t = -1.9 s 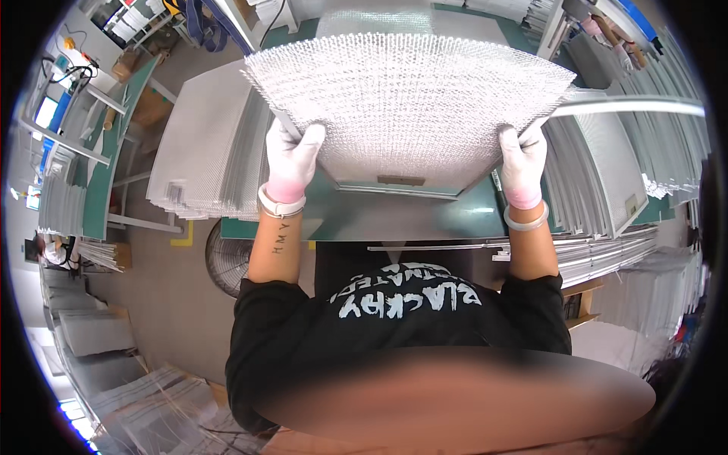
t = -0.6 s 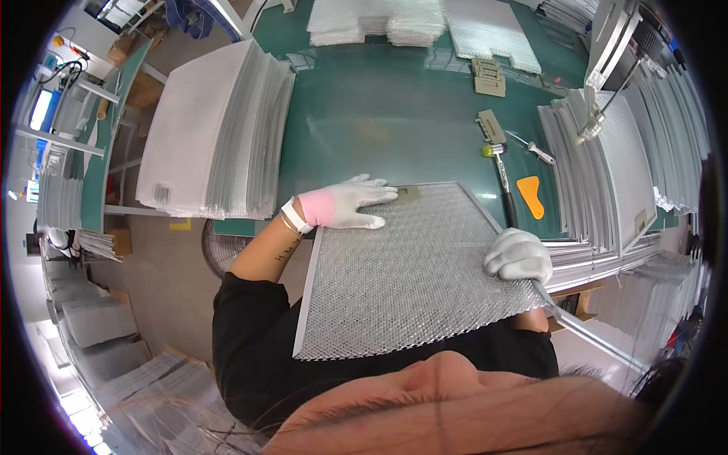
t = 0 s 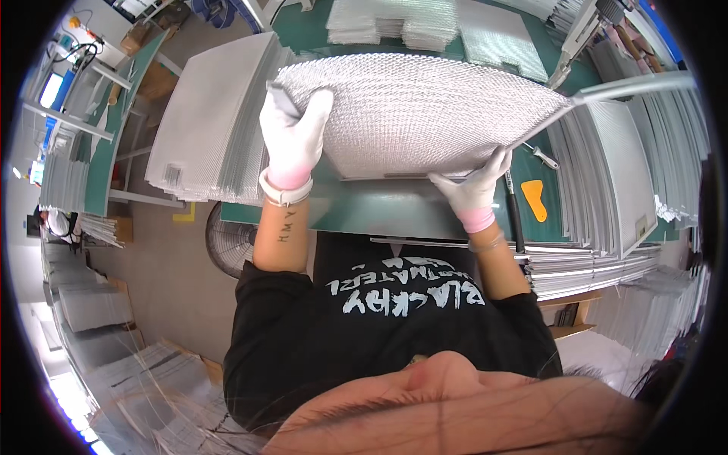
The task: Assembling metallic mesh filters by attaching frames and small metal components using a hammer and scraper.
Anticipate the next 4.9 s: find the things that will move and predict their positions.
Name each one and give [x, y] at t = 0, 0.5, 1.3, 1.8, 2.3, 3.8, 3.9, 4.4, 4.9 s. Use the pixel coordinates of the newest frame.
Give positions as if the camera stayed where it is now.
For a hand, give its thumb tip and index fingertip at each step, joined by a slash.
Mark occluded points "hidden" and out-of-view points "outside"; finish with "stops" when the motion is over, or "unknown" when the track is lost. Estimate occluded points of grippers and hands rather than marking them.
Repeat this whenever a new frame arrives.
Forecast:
framed metal mesh filter: [415, 119] [404, 123] [410, 244] [408, 128] [424, 120] [427, 133] [422, 133] [415, 129] [388, 126]
left hand: [325, 92]/[310, 75] [310, 100]/[296, 84] [357, 197]/[367, 178] [302, 114]/[297, 100] [309, 104]/[296, 84] [370, 77]/[322, 54] [352, 71]/[315, 51] [326, 87]/[316, 58] [504, 146]/[524, 147]
right hand: [434, 174]/[507, 144] [540, 97]/[540, 82] [533, 259]/[528, 250] [535, 100]/[528, 93] [541, 91]/[587, 74] [490, 101]/[442, 66] [491, 99]/[440, 64] [497, 101]/[458, 60] [522, 218]/[531, 196]

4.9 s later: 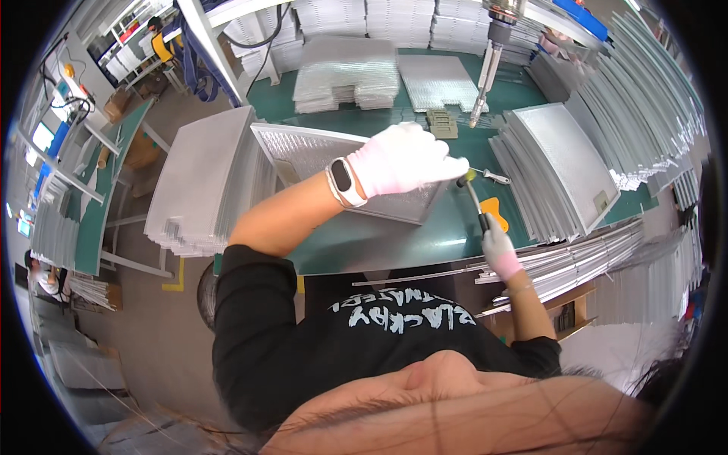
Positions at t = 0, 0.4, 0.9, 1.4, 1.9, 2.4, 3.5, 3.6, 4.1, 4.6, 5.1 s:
framed metal mesh filter: [347, 171] [345, 169] [349, 170] [353, 199] [359, 224] [356, 226] [355, 212] [355, 213] [357, 211] [300, 250] [387, 214]
hammer with yellow tip: [478, 207] [606, 181] [516, 175] [473, 213] [394, 164] [369, 140] [453, 243] [453, 245] [470, 226] [464, 231] [454, 219]
left hand: [438, 166]/[455, 162] [455, 175]/[448, 119] [451, 175]/[448, 120] [362, 262]/[346, 250] [342, 312]/[334, 305] [345, 311]/[340, 303] [341, 297]/[335, 289] [342, 297]/[335, 290] [342, 296]/[335, 289] [187, 210]/[192, 212] [305, 114]/[309, 126]
right hand: [485, 233]/[488, 211] [578, 227]/[593, 183] [542, 223]/[537, 185] [487, 243]/[485, 216] [408, 176]/[400, 154] [381, 168]/[376, 140] [482, 258]/[480, 235] [478, 264]/[474, 243] [483, 255]/[481, 230] [459, 209]/[460, 188] [511, 216]/[480, 205]

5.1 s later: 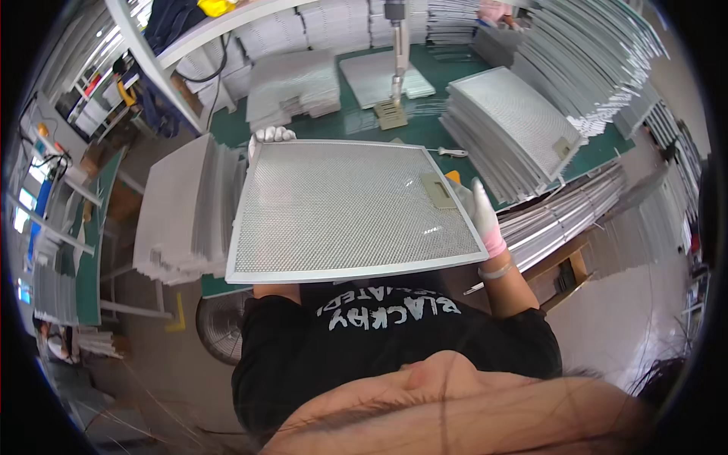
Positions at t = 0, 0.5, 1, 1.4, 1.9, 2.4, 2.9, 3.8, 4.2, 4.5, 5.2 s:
framed metal mesh filter: [350, 207] [519, 116] stops
hammer with yellow tip: [405, 194] [384, 180] stops
fine notched mesh sheet: [171, 205] [171, 205] [171, 193] [154, 160] [315, 203] [319, 193] [319, 193] [323, 196] hidden hidden hidden
coarse notched mesh sheet: [292, 80] [292, 80] [292, 80] [292, 80] [294, 77] [285, 62] [295, 149] [318, 190] [327, 189] stops
notched silver mesh sheet: [382, 77] [382, 77] [382, 77] [382, 77] [382, 77] [382, 77] [382, 77] [382, 77] [382, 77] [382, 77] [380, 24]
left hand: [259, 129]/[263, 138] [189, 222]/[170, 214] [185, 248]/[160, 242] [140, 255]/[130, 231] [333, 238]/[315, 219] [309, 223]/[292, 210] [245, 221]/[258, 208] [301, 242]/[280, 232] [300, 243]/[287, 219] [313, 250]/[303, 227] [313, 236]/[303, 220]
right hand: [469, 182]/[437, 179] [579, 159]/[586, 146] [573, 150]/[586, 143] [475, 166]/[475, 144] [336, 79]/[351, 77] [322, 46]/[338, 19] [375, 145]/[375, 121] [369, 213]/[371, 189] [370, 173]/[372, 161] [370, 95]/[385, 97] [403, 47]/[417, 42]

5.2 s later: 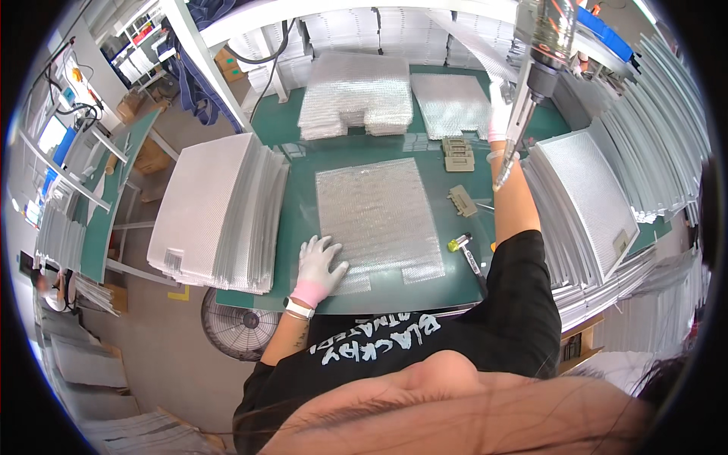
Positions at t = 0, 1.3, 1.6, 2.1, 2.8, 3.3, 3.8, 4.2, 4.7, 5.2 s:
notched silver mesh sheet: [478, 51] [367, 203] [376, 218] [376, 223] [381, 242] [381, 247] [380, 256] [380, 254] [384, 260] [393, 279]
small olive-gray latch plate: [462, 200] [462, 200] [462, 200] [462, 200] [429, 275] [400, 330] [393, 319] [389, 321] [404, 315] [425, 334]
left hand: [346, 265]/[339, 245] [326, 259]/[308, 237] [350, 258]/[326, 230] [351, 258]/[330, 231] [381, 320]/[380, 308] [368, 309]/[378, 307] [380, 319]/[388, 323] [374, 320]/[385, 320] [408, 294]/[420, 265] [424, 315]/[433, 291]
right hand: [493, 83]/[508, 80] [446, 250]/[467, 207] [435, 249]/[449, 214] [429, 250]/[435, 229] [474, 193]/[476, 184] [403, 331]/[393, 328] [400, 318]/[393, 318] [415, 310]/[409, 313] [417, 310]/[402, 315] [438, 312]/[432, 314]

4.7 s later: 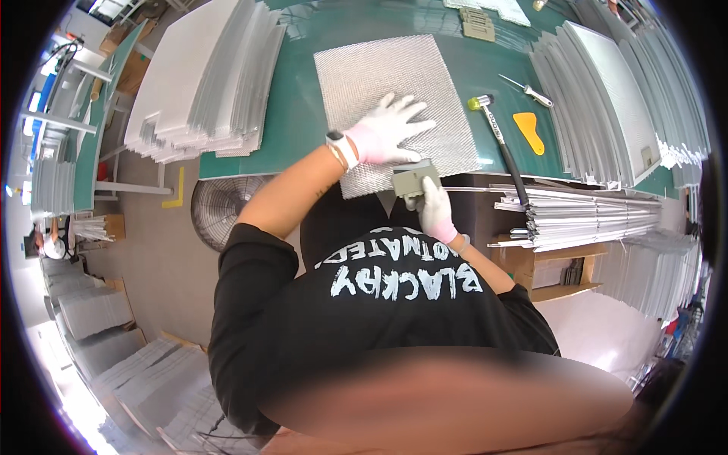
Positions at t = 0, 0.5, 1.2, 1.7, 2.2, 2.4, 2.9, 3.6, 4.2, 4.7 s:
notched silver mesh sheet: [392, 111] [404, 130] [388, 76] [388, 76] [388, 76] [388, 76] [388, 76] [388, 76] [388, 76] [364, 99]
small olive-gray latch plate: [415, 179] [440, 203] [395, 121] [395, 121] [395, 121] [395, 121] [395, 121] [395, 121] [395, 121] [335, 150]
long aluminum frame strip: [495, 189] [495, 189] [476, 193] [447, 231] [456, 244] [450, 249] [480, 275] [472, 240] [478, 247] [461, 229]
left hand: [419, 157]/[434, 123] [437, 184]/[448, 156] [397, 209]/[401, 201] [187, 207]/[221, 209] [276, 168]/[292, 181] [252, 164]/[271, 175] [319, 180]/[327, 196] [460, 164]/[463, 138] [451, 175]/[453, 179] [406, 171]/[419, 167]
right hand: [429, 179]/[411, 185] [452, 184]/[444, 187] [484, 186]/[483, 189] [582, 234]/[568, 219] [572, 200]/[567, 196] [569, 216]/[563, 211] [635, 168]/[623, 163] [462, 108]/[445, 99] [472, 103]/[463, 93] [442, 148]/[454, 117]

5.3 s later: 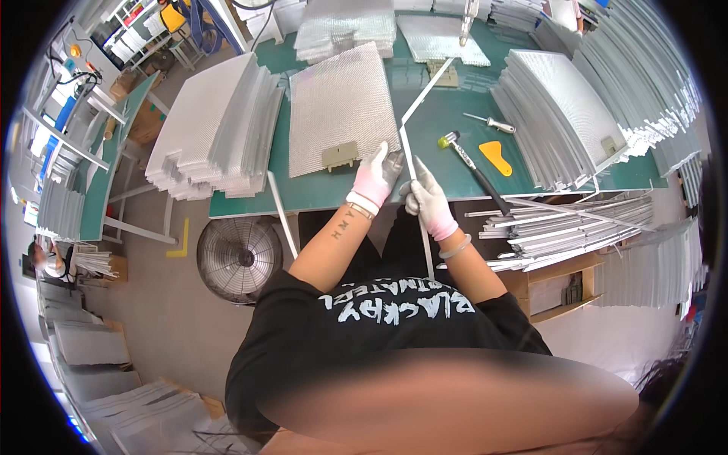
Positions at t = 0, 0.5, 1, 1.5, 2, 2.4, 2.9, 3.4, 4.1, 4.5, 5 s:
notched silver mesh sheet: [341, 109] [340, 114] [345, 123] [364, 94] [359, 80] outside [359, 46] [362, 81] [360, 119] [369, 114] [352, 121]
small olive-gray latch plate: [339, 155] [349, 157] [358, 158] [380, 154] [379, 156] [348, 72] [366, 130] [364, 148] [361, 151] [362, 147] [355, 153]
long aluminum frame strip: [425, 241] [443, 233] [444, 225] [459, 224] [459, 215] [438, 165] [433, 163] [425, 154] [418, 143] [423, 142] [417, 145]
left hand: [387, 149]/[393, 147] [400, 148]/[404, 147] [285, 168]/[290, 159] [317, 170]/[309, 152] [303, 178]/[288, 151] [266, 88]/[260, 77] [315, 137]/[310, 124] [293, 112]/[287, 93] [281, 115]/[278, 102] [283, 109]/[281, 103] [288, 110]/[282, 93]
right hand: [414, 182]/[416, 159] [413, 162]/[413, 143] [408, 139]/[408, 138] [441, 143]/[433, 135] [451, 141]/[443, 126] [437, 61]/[457, 79] [428, 125]/[429, 108] [447, 86]/[446, 77] [459, 68]/[450, 59] [453, 79]/[475, 29] [416, 74]/[384, 60]

